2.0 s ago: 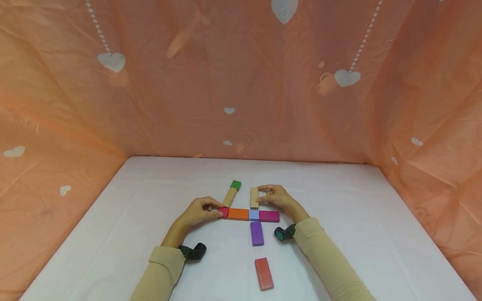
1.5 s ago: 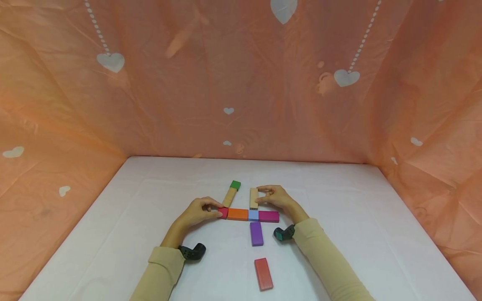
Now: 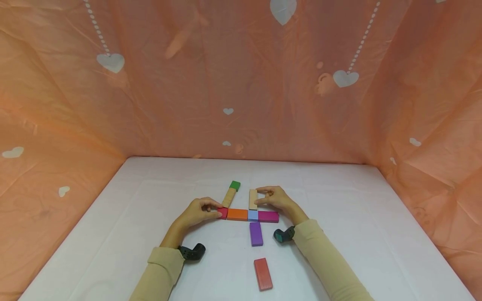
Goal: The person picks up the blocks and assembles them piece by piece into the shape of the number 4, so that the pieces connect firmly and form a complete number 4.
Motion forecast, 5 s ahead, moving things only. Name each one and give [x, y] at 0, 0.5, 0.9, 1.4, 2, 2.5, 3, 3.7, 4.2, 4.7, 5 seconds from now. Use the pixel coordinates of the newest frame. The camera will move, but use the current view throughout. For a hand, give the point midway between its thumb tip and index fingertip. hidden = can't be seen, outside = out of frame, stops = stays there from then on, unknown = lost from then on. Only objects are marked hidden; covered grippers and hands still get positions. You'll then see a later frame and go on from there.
right hand: [252, 196] [253, 197] [252, 197] [253, 196] [256, 196] [257, 202] [258, 210] [258, 223] [256, 230] [256, 234] [256, 235]

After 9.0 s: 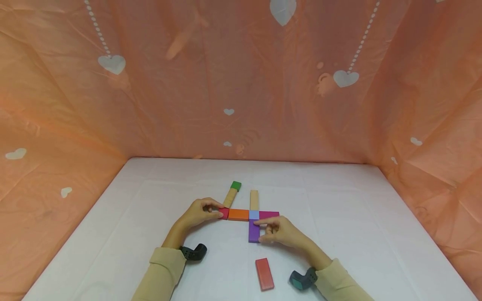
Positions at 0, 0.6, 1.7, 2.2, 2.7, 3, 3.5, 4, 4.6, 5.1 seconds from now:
right hand: [254, 233] [257, 238] [264, 258] [264, 266] [264, 271] [263, 273] [262, 273] [261, 271] [258, 270] [258, 268]

